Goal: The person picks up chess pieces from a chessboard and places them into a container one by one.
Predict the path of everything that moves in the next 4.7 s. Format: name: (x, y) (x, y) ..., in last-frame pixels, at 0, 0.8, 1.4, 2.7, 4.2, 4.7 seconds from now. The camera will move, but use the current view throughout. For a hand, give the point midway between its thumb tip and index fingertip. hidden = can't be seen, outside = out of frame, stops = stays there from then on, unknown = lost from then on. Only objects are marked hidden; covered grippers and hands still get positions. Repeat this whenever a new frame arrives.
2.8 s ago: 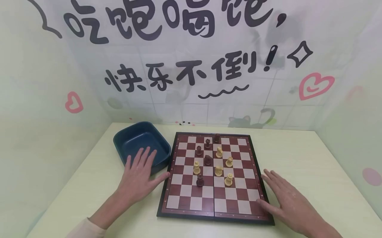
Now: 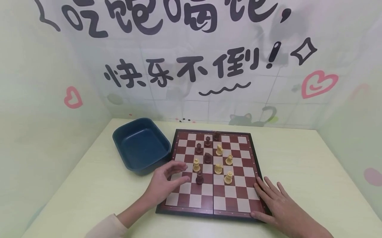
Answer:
tall dark brown chess piece: (199, 178) (199, 178) (200, 177) (196, 180) (174, 160) (165, 150)
left hand: (183, 171) (192, 174) (199, 175) (194, 176) (171, 157) (162, 147)

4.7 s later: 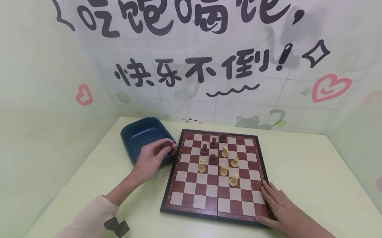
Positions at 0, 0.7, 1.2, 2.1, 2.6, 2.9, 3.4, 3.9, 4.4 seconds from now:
tall dark brown chess piece: (171, 149) (163, 142) (158, 139) (153, 141) (148, 164) stops
left hand: (168, 146) (161, 140) (155, 137) (146, 131) (149, 133) (157, 138) (163, 141) (168, 142) (175, 145)

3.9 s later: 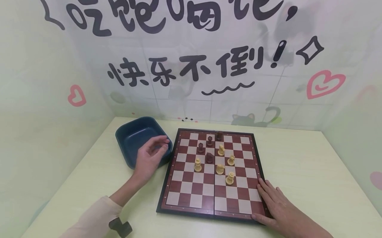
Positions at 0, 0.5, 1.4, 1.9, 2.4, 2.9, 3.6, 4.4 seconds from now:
tall cream chess piece: (198, 165) (198, 165) (198, 165) (198, 165) (198, 165) (198, 165) (194, 159) (187, 156)
left hand: (163, 142) (170, 145) (185, 156) (192, 160) (196, 162) (196, 163) (192, 156) (185, 153)

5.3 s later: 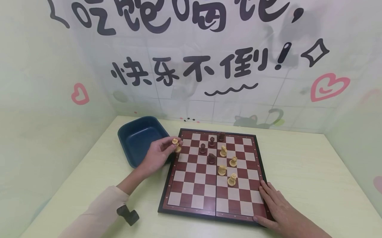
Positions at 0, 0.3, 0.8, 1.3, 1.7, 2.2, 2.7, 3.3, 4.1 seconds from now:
tall cream chess piece: (177, 145) (173, 144) (169, 142) (163, 143) (159, 141) hidden hidden (156, 143) (156, 143)
left hand: (174, 143) (171, 141) (166, 140) (161, 140) (156, 138) (160, 139) (166, 140) (178, 141) (192, 146)

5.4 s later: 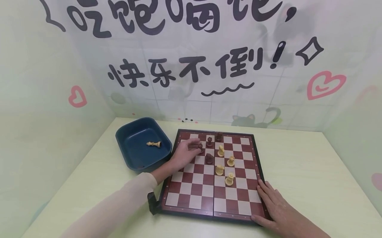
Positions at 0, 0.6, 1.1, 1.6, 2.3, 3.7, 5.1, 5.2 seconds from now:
dark brown round-topped chess piece: (201, 149) (201, 149) (201, 149) (201, 148) (194, 141) (166, 134) (144, 159) (144, 159)
left hand: (195, 144) (199, 145) (199, 146) (199, 144) (191, 135) (162, 129) (141, 125) (141, 125)

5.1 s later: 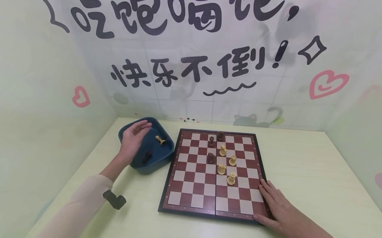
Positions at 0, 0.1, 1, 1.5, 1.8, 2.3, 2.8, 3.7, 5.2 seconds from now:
left hand: (143, 124) (144, 125) (165, 131) (180, 135) (187, 137) (194, 140) (202, 149) (208, 156) (205, 150)

